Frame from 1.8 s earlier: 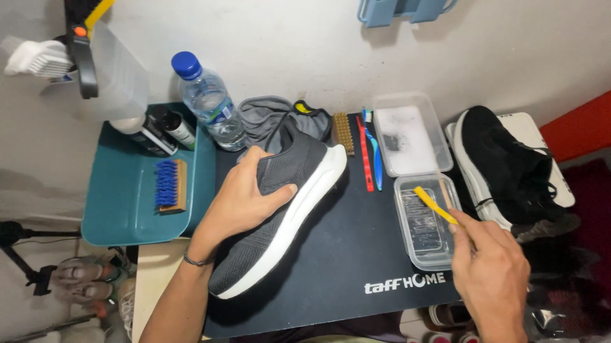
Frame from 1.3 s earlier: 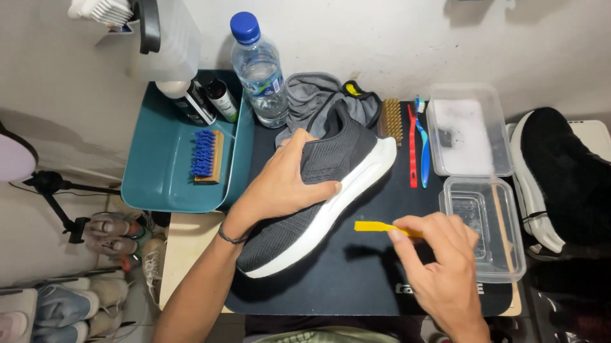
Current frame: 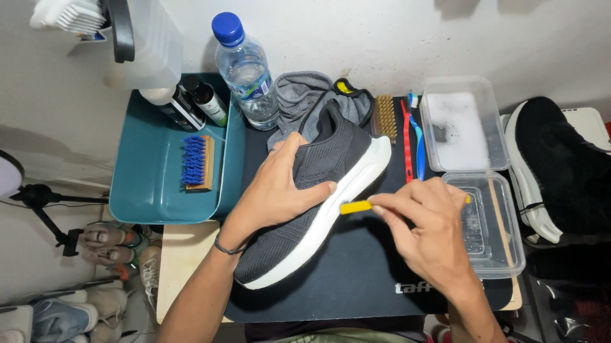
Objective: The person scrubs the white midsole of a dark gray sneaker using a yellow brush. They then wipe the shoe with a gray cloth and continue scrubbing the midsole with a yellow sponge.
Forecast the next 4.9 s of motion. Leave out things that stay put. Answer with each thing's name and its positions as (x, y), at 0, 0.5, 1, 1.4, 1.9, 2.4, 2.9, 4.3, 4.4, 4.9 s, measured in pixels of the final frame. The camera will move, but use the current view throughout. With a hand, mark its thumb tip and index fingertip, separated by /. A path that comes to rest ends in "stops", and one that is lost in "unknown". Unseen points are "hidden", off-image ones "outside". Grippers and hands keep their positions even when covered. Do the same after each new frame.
thin yellow brush: (405, 203) (401, 175) (430, 152) (410, 163) (415, 162) (384, 190) (363, 211) (426, 159) (434, 157) (418, 168)
right hand: (375, 206)/(370, 204) (377, 186)/(371, 182) (403, 162)/(395, 160) (390, 173)/(379, 174) (395, 170)/(386, 168) (369, 199)/(357, 201) (347, 221)/(336, 223) (400, 168)/(392, 166) (403, 165)/(397, 161) (387, 174)/(386, 176)

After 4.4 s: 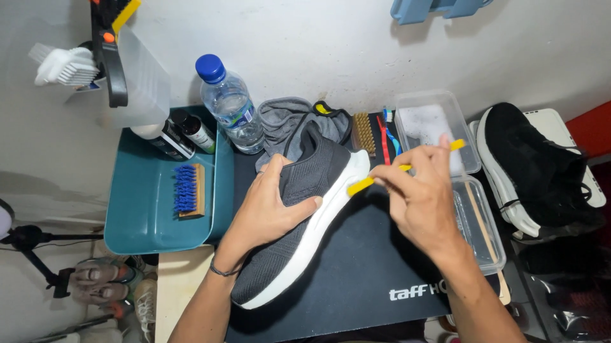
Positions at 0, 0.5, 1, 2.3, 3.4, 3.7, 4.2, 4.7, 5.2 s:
thin yellow brush: (407, 167) (394, 177) (425, 162) (399, 217) (397, 204) (411, 192) (397, 201) (380, 214) (374, 210)
left hand: (319, 200)/(299, 175) (322, 202)/(297, 181) (321, 203)/(296, 180) (319, 200)/(297, 175) (319, 204)/(297, 181) (320, 205)/(297, 181) (320, 205)/(298, 184) (318, 190)/(298, 186) (319, 187)/(299, 184)
right hand: (380, 176)/(374, 173) (367, 186)/(366, 187) (394, 165)/(391, 165) (370, 210)/(369, 204) (370, 201)/(367, 201) (385, 186)/(380, 187) (364, 202)/(366, 203) (351, 219)/(350, 218) (348, 213)/(346, 212)

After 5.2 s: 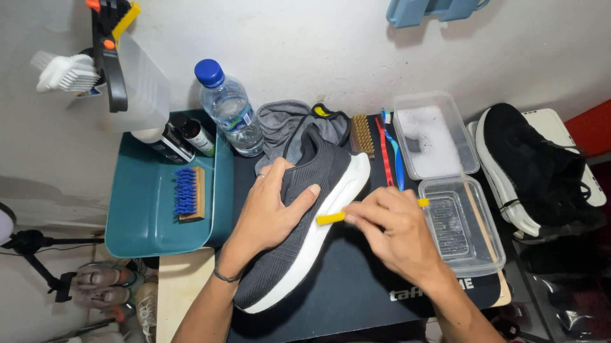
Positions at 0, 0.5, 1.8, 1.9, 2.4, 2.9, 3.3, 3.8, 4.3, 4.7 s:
thin yellow brush: (373, 212) (381, 207) (410, 166) (400, 169) (407, 161) (407, 159) (387, 164) (394, 155) (385, 164) (369, 183)
right hand: (348, 215)/(345, 214) (352, 209)/(351, 207) (381, 175)/(380, 175) (371, 179)/(370, 179) (377, 170)/(373, 170) (378, 167)/(374, 170) (360, 178)/(359, 180) (367, 169)/(363, 170) (359, 178)/(357, 179) (348, 201)/(349, 206)

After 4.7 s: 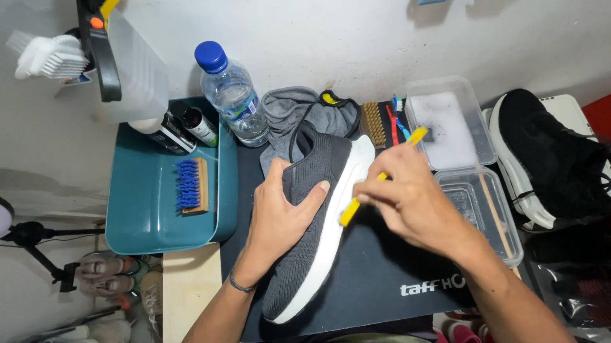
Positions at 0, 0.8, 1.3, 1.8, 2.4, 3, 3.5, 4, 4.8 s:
thin yellow brush: (383, 176) (398, 145) (393, 141) (410, 134) (380, 171) (390, 153) (374, 180) (407, 148) (402, 157)
left hand: (322, 181)/(302, 182) (324, 182)/(304, 184) (326, 182)/(307, 182) (332, 184)/(312, 180) (334, 183)/(314, 182) (334, 184)/(313, 180) (334, 185)/(312, 183) (334, 182)/(314, 184) (333, 179)/(313, 186)
right hand: (360, 195)/(360, 201) (372, 164)/(367, 166) (369, 161)/(371, 167) (383, 153)/(379, 157) (357, 193)/(365, 198) (365, 173)/(370, 176) (350, 200)/(356, 204) (375, 163)/(376, 164) (369, 171)/(371, 169)

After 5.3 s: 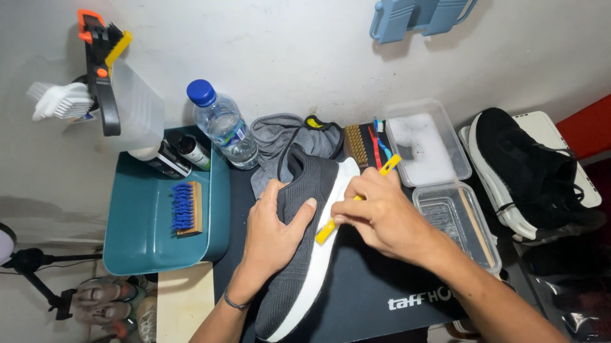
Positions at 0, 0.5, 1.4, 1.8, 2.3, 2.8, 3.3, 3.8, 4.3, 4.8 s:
thin yellow brush: (358, 198) (391, 164) (393, 170) (364, 202) (408, 174) (374, 208) (385, 189) (400, 172) (361, 204) (386, 184)
right hand: (332, 218)/(335, 218) (358, 173)/(357, 172) (360, 177)/(360, 177) (344, 216)/(336, 219) (378, 179)/(372, 177) (347, 219)/(343, 221) (356, 200)/(354, 198) (366, 179)/(366, 179) (335, 218)/(334, 216) (351, 191)/(352, 191)

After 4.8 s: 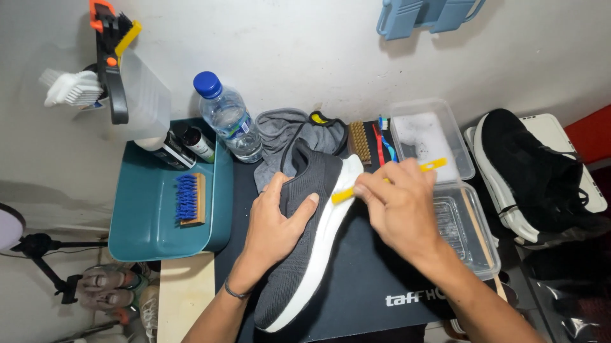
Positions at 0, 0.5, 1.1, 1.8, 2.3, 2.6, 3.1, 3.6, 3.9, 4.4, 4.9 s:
dark gray sneaker with white midsole: (303, 232) (310, 237) (315, 222) (317, 222) (315, 223) (314, 225) (315, 227) (311, 225) (309, 225) stops
thin yellow brush: (390, 180) (396, 188) (388, 187) (405, 168) (383, 185) (385, 192) (393, 193) (409, 189) (397, 203) (402, 194) (399, 185)
left hand: (317, 192)/(301, 201) (328, 196)/(310, 205) (327, 179)/(313, 192) (329, 176)/(314, 173) (329, 169)/(316, 190) (327, 170)/(314, 190) (328, 172)/(315, 190) (322, 172)/(311, 188) (320, 172)/(312, 186) stops
right hand: (354, 186)/(355, 187) (362, 193)/(364, 192) (356, 194)/(361, 198) (372, 170)/(374, 173) (353, 190)/(354, 193) (353, 196)/(354, 197) (356, 200)/(357, 199) (376, 186)/(373, 184) (365, 202)/(363, 201) (366, 191)/(367, 190) (363, 185)/(362, 187)

